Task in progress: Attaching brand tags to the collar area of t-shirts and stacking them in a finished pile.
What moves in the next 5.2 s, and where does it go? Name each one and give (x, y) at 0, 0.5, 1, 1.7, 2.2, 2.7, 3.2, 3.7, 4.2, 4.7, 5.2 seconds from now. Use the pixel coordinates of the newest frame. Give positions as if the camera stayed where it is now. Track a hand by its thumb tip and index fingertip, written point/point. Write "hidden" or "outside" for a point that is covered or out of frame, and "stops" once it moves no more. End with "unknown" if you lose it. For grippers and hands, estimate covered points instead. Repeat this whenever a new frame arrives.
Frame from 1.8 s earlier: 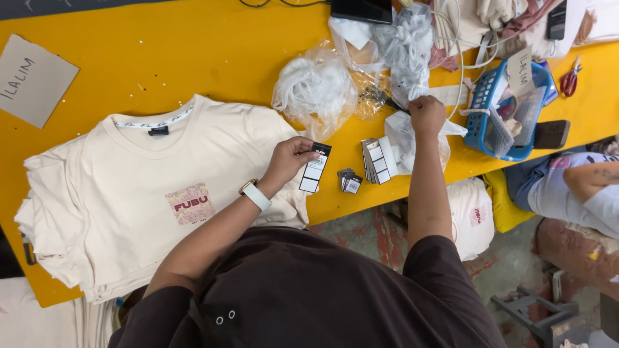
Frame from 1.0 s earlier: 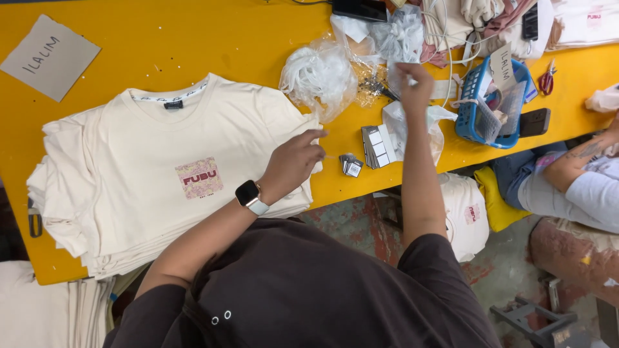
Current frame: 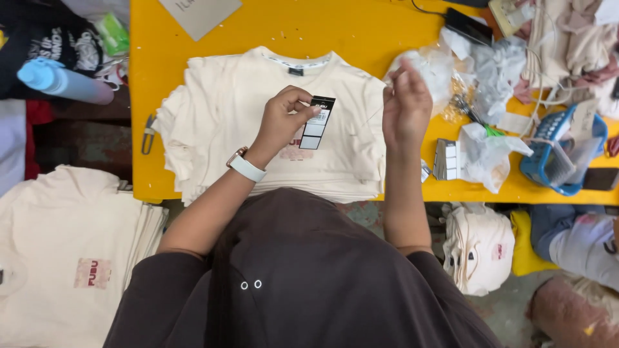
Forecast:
black and white hang tags: (316, 123) (304, 118) (304, 102) (301, 100) (299, 116) (301, 119) (306, 124) (305, 122) (306, 107) (291, 120) (292, 95)
thin tag string fastener: (361, 121) (322, 102) (313, 101) (316, 94) (313, 92) (313, 92) (313, 95) (313, 96) (309, 104) (307, 87) (306, 72)
left hand: (316, 109)/(312, 103) (307, 104)/(303, 103) (304, 106)/(302, 105) (299, 100)/(297, 101) (302, 99)/(298, 102) (306, 102)/(301, 103) (307, 105)/(304, 106) (309, 103)/(304, 104) (304, 109)/(303, 110) (297, 110)/(294, 104) (287, 83)/(291, 82)
right hand: (398, 80)/(402, 65) (322, 105)/(329, 92) (317, 102)/(318, 94) (322, 99)/(320, 95) (320, 89)/(316, 94) (322, 93)/(318, 98) (320, 94)/(316, 97) (322, 93)/(316, 98) (314, 107)/(311, 94) (318, 63)/(319, 64) (312, 74)/(310, 70)

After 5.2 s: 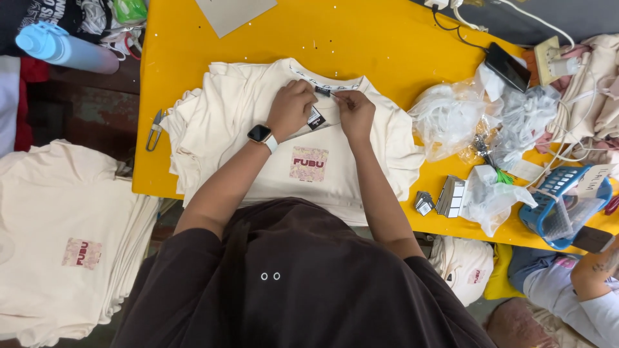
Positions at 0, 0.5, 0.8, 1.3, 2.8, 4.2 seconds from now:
black and white hang tags: (314, 118) (315, 119) (315, 119) (315, 119) (326, 127) (321, 127)
thin tag string fastener: (333, 94) (333, 95) (334, 93) (335, 90) (308, 84) (326, 96)
left hand: (311, 102)/(314, 101) (319, 92)/(319, 94) (320, 92)/(320, 93) (321, 92)/(322, 91) (319, 144)/(326, 138) (317, 109)/(312, 93)
right hand: (339, 97)/(337, 93) (339, 95)/(340, 96) (333, 94)/(334, 95) (340, 97)/(340, 88) (309, 85)/(308, 85) (332, 89)/(331, 89)

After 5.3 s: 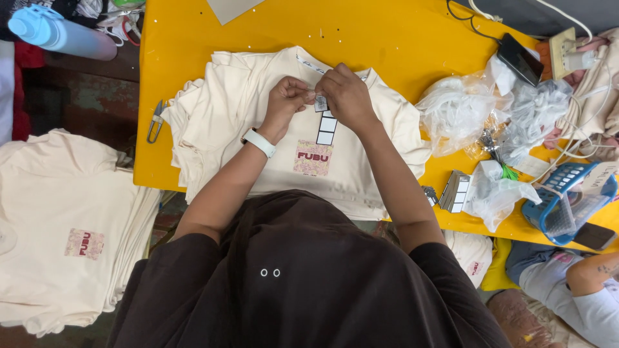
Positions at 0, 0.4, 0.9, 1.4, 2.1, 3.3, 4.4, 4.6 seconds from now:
cream FUBU t-shirt: (304, 135) (304, 135) (304, 135) (293, 148) (198, 269) (55, 227) stops
black and white hang tags: (326, 122) (323, 121) (309, 122) (316, 137) (157, 241) hidden hidden hidden
left hand: (315, 94)/(306, 87) (310, 84)/(301, 81) (303, 76)/(294, 75) (212, 178)/(200, 174) outside (140, 281)/(133, 275) (400, 242)/(394, 236) (408, 235)/(401, 231)
right hand: (315, 89)/(319, 94) (313, 83)/(311, 82) (307, 77)/(302, 69) (391, 185)/(393, 190) (318, 238)/(310, 234) (210, 217)/(213, 203) (423, 205)/(423, 209) (423, 203)/(421, 205)

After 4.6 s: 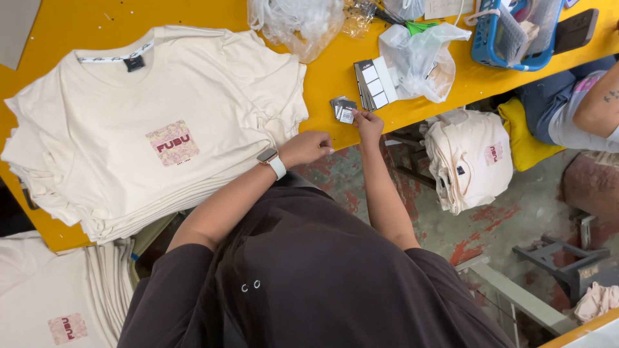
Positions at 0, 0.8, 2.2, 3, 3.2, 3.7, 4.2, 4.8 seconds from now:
long black and white hang tag: (374, 84) (377, 85) (317, 80) (125, 170) (159, 169) (164, 168) (132, 159) (114, 153)
small barcode tag: (345, 115) (334, 118) (307, 47) (76, 175) (111, 174) (121, 167) (79, 159) (49, 148)
thin tag string fastener: hidden hidden hidden hidden (158, 125) (157, 119) (154, 114) (101, 128)
left hand: (333, 149)/(329, 150) (331, 116)/(330, 116) (309, 58)/(301, 42) (102, 158)/(77, 165) (140, 154)/(120, 152) (145, 155)/(138, 150) (119, 144)/(114, 137) (114, 134)/(108, 128)
right hand: (353, 111)/(355, 115) (380, 83)/(387, 84) outside (239, 134)/(217, 137) (173, 147)/(158, 128) (161, 140)/(167, 137) (158, 115)/(157, 112) (103, 126)/(97, 126)

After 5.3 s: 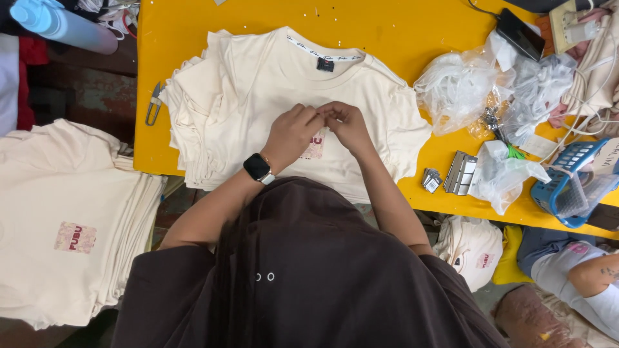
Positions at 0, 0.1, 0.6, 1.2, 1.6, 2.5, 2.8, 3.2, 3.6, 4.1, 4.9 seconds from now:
long black and white hang tag: (308, 124) (309, 121) (310, 108) (315, 113) (315, 113) (309, 111) (315, 99) (301, 102) (302, 101) (300, 106) (287, 137)
small barcode tag: (315, 108) (315, 104) (317, 86) (328, 101) (328, 101) hidden hidden (307, 85) (309, 86) (309, 93) (297, 129)
thin tag string fastener: (322, 113) (325, 104) (339, 61) (334, 63) (335, 64) (326, 56) (303, 47) (313, 59) (312, 63) hidden hidden
left hand: (317, 120)/(321, 119) (322, 121)/(324, 120) (313, 84)/(313, 76) (322, 64)/(323, 69) (324, 67)/(323, 70) (335, 116)/(338, 119) (318, 90)/(321, 87) (306, 66)/(308, 66) (306, 67)/(310, 68) (310, 75)/(313, 78) (205, 144)/(200, 148)
right hand: (326, 117)/(321, 107) (328, 116)/(320, 112) (349, 61)/(345, 56) (341, 69)/(337, 55) (345, 71)/(335, 48) (329, 61)/(324, 53) (311, 51)/(310, 50) (317, 53)/(315, 52) (315, 55)/(314, 58) (307, 73)/(311, 75) (383, 166)/(394, 172)

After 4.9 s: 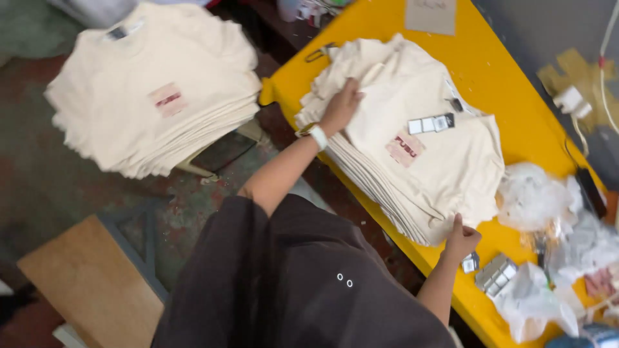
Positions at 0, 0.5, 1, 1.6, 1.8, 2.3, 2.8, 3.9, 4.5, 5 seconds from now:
cream FUBU t-shirt: (411, 135) (409, 152) (259, 171) (112, 40) (114, 25) (169, 78) stops
long black and white hang tag: (428, 124) (404, 144) (216, 162) (94, 87) hidden hidden hidden hidden hidden hidden
small barcode tag: (443, 122) (409, 139) hidden hidden hidden hidden hidden hidden hidden hidden
small barcode tag: hidden hidden hidden hidden hidden hidden (465, 257) (474, 251) (499, 257) (528, 261)
long black and white hang tag: hidden hidden hidden hidden hidden hidden hidden (507, 277) (509, 277) (531, 268)
left hand: (362, 93)/(355, 93) (309, 130)/(302, 118) (94, 212)/(53, 205) outside outside (212, 172)/(212, 165) (386, 233)/(389, 227) (494, 254)/(488, 251) (526, 258)/(517, 255) (559, 256)/(558, 255)
right hand: (458, 212)/(461, 225) (411, 204)/(437, 178) (384, 166)/(375, 155) outside outside (305, 194)/(304, 189) (457, 271)/(460, 276) (498, 280)/(500, 289) (517, 284)/(513, 286) (539, 263)/(536, 262)

